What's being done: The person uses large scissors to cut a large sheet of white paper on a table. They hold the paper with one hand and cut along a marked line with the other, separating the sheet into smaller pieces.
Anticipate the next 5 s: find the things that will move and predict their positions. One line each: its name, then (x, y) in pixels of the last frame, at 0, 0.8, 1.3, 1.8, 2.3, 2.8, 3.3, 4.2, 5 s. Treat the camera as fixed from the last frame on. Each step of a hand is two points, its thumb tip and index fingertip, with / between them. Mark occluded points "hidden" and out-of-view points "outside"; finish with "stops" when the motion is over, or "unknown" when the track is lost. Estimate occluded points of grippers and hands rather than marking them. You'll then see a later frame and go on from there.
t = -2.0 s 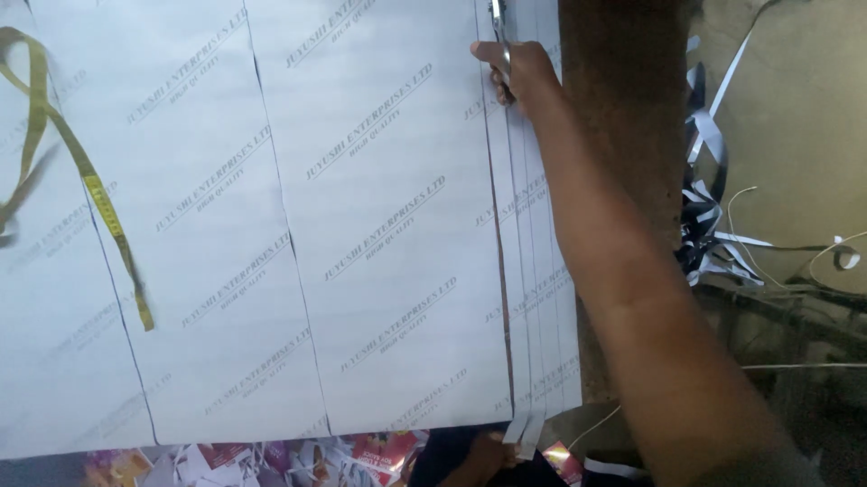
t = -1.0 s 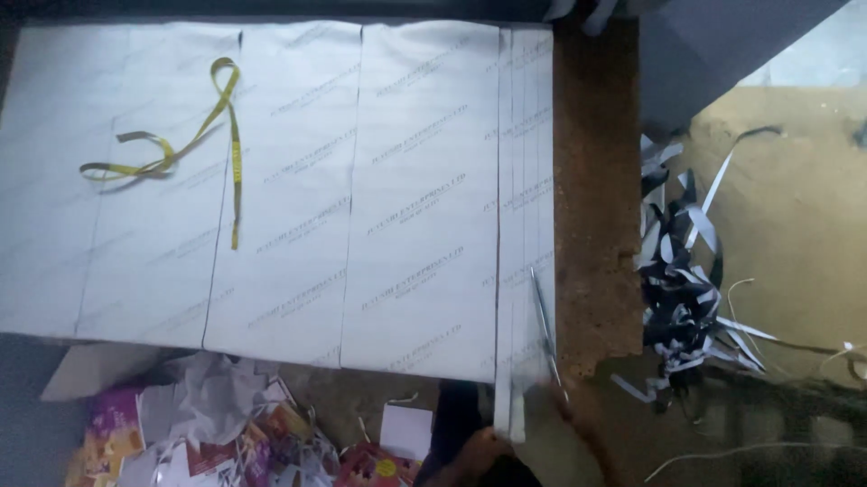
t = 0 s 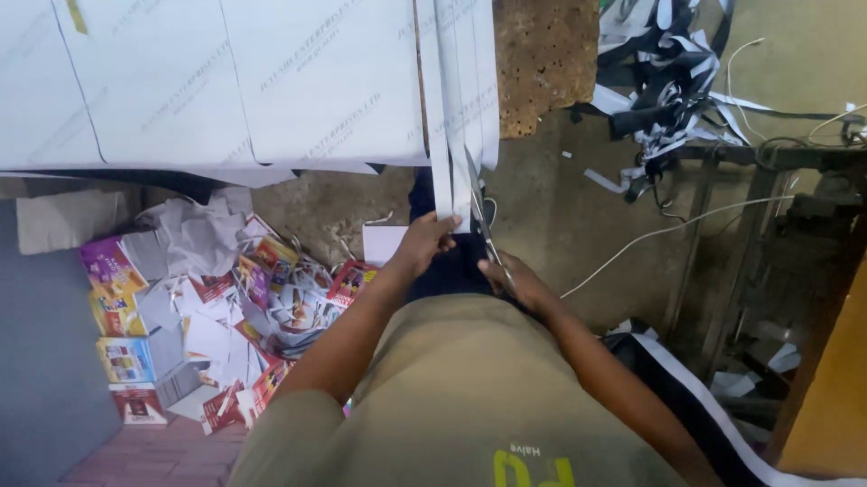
large metal scissors: (485, 230) (472, 213) (470, 209) (469, 209) (467, 204) (463, 181) (463, 149) (457, 115) (456, 90)
narrow white paper strip: (454, 81) (450, 83) (451, 96) (451, 98) (451, 97) (448, 84) (448, 73) (452, 62) outside
left hand: (459, 220)/(455, 217) (465, 167)/(456, 160) (461, 171)/(459, 183) (459, 172)/(461, 181) (455, 171)/(455, 179) (455, 174)/(452, 182) (459, 178)/(455, 185) (459, 179)/(457, 186) (450, 186)/(458, 184)
right hand: (478, 262)/(490, 280) (461, 247)/(468, 263) (456, 244)/(467, 257) (453, 241)/(467, 258) (449, 234)/(466, 254) (443, 215)/(461, 235) (441, 181)/(459, 199) (438, 148)/(454, 165) (434, 119)/(453, 140)

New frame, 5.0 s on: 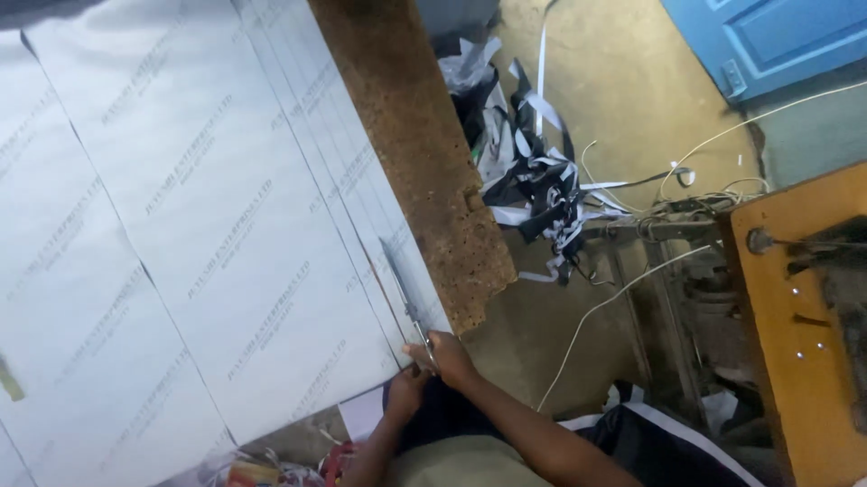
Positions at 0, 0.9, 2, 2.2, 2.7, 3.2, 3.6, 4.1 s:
large metal scissors: (413, 314) (403, 291) (386, 257) (381, 243) (374, 235) (364, 210) (364, 203) (347, 170)
narrow white paper strip: (340, 180) (370, 217) (371, 217) (372, 216) (374, 216) (371, 213) (370, 207) (365, 198)
left hand: (430, 376)/(436, 370) (439, 357)/(433, 367) stops
right hand: (405, 348)/(426, 354) (395, 328)/(419, 337) (379, 291)/(400, 302) (372, 278)/(394, 289) (361, 266)/(386, 279) (358, 245)/(380, 255) (357, 237)/(378, 247) (340, 203)/(359, 215)

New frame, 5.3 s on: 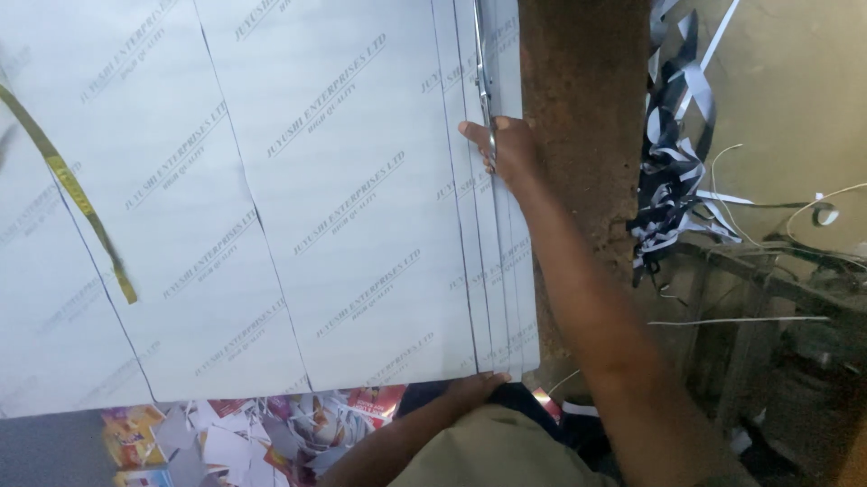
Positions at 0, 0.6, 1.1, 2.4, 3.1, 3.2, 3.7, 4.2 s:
large metal scissors: (484, 85) (482, 62) (479, 23) (477, 17) (549, 351) (562, 382) (614, 450) outside
narrow white paper strip: (480, 169) (482, 166) (483, 163) (483, 165) (471, 213) (479, 222) (496, 355) (496, 355)
wider white paper strip: (511, 216) (511, 216) (511, 216) (511, 216) (511, 216) (511, 216) (528, 236) (521, 296)
left hand: (509, 372)/(503, 376) (509, 374)/(503, 378) (507, 379)/(507, 363) (507, 377)/(505, 374) (468, 378)/(467, 372) (463, 385)/(456, 376) (527, 362)/(513, 364) (532, 383)/(530, 370)
right hand: (460, 125)/(490, 140) (457, 98)/(479, 116) (453, 61)/(473, 81) (453, 61)/(473, 73) (546, 389)/(557, 390) (566, 424)/(571, 421) (625, 480)/(614, 469) outside

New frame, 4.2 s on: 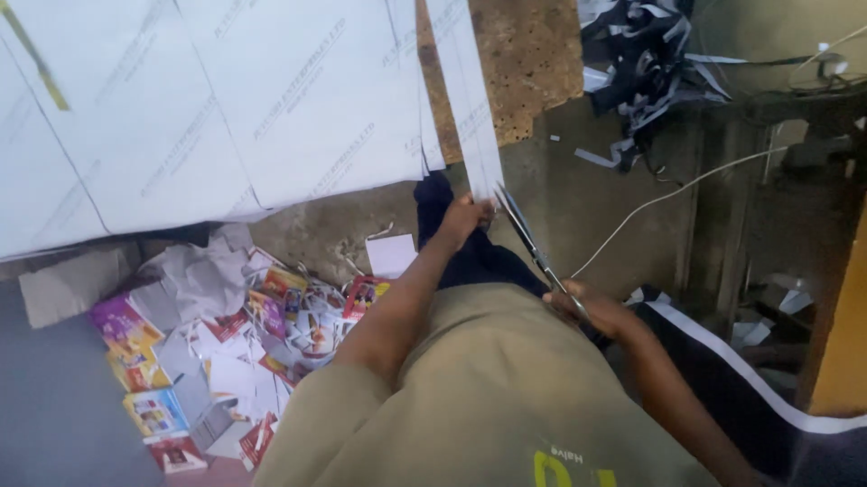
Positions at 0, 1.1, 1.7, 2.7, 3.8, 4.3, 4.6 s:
large metal scissors: (542, 265) (490, 222) (486, 211) (478, 167) (462, 81) (455, 51) (451, 39)
wider white paper strip: (465, 88) (463, 111) (462, 112) (464, 104) (463, 92) (466, 99) (465, 99)
left hand: (494, 202)/(493, 195) (483, 222)/(487, 224) (487, 226)/(490, 229) (474, 221)/(478, 222) (488, 225)/(487, 225) stops
right hand: (544, 296)/(559, 307) (478, 249)/(490, 257) (471, 243)/(489, 258) (470, 203)/(483, 214) (444, 116)/(469, 137) (437, 88)/(463, 110) (437, 77)/(460, 97)

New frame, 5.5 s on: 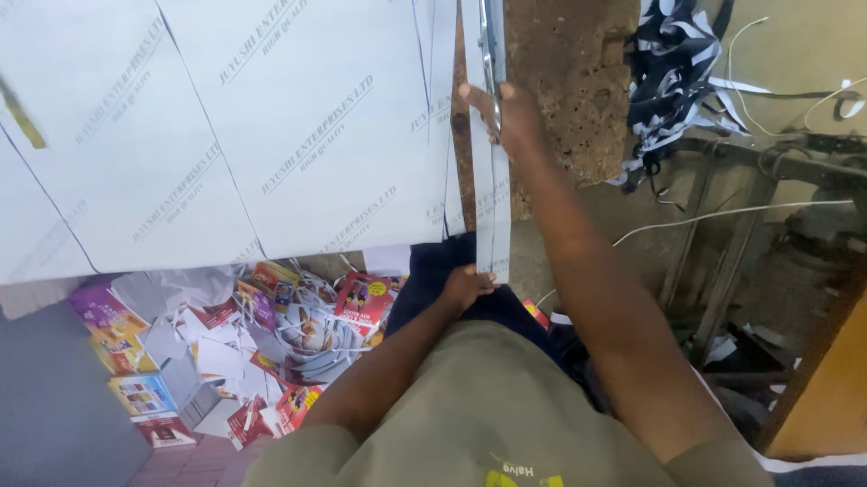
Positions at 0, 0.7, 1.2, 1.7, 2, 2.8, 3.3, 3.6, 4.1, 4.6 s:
large metal scissors: (486, 45) (480, 15) (486, 15) outside outside outside outside outside outside outside
wider white paper strip: (490, 156) (484, 125) (478, 23) outside stops
left hand: (495, 274)/(496, 269) (486, 272)/(475, 256) (496, 131)/(485, 79) (500, 147)/(502, 100) (501, 143)/(502, 97) (498, 148)/(501, 101) (498, 148)/(501, 102) (500, 147)/(502, 100) (499, 143)/(501, 96) (501, 139)/(502, 94)
right hand: (461, 86)/(490, 101) (458, 58)/(496, 61) (464, 54)/(485, 76) (454, 10)/(478, 39) (452, 3)/(474, 29) outside outside outside outside outside

